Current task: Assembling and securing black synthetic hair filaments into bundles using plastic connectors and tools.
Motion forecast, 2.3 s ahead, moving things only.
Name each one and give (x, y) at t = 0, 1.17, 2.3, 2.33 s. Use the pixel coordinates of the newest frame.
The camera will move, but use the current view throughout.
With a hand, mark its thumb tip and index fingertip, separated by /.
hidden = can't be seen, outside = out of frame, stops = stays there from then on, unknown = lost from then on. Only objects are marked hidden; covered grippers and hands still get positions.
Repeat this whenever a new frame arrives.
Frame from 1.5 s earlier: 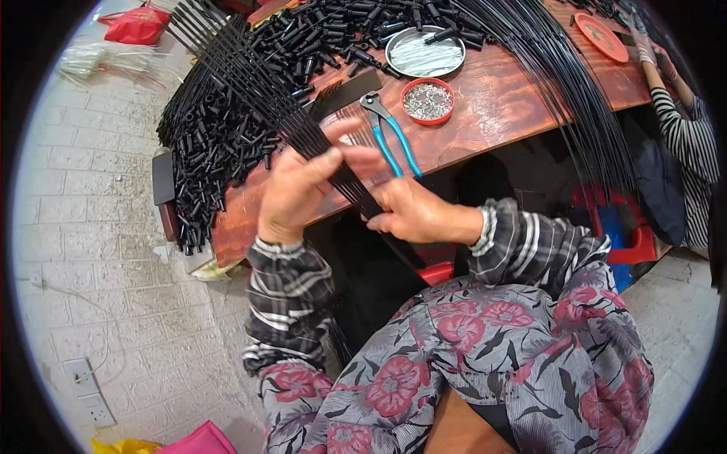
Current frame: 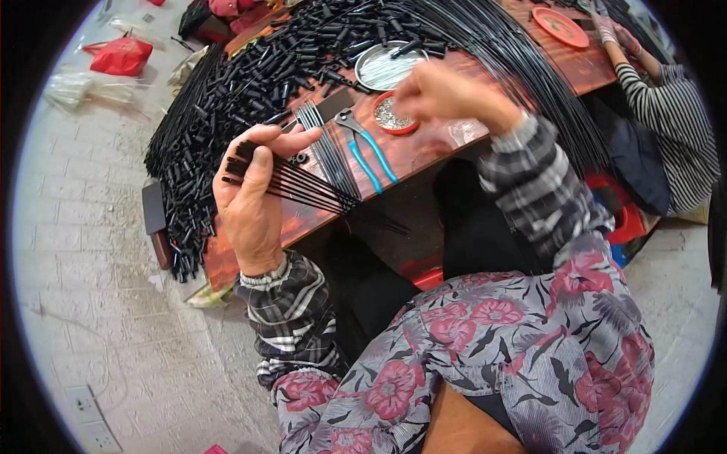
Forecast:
short thin silver wire: hidden (289, 106) (262, 117) (262, 114)
left hand: (276, 150)/(290, 131) (285, 127)/(304, 114) (283, 135)/(303, 116) (284, 135)/(304, 115)
right hand: (418, 119)/(414, 118) (330, 103)/(300, 104) (317, 90)/(281, 111) (317, 87)/(282, 108)

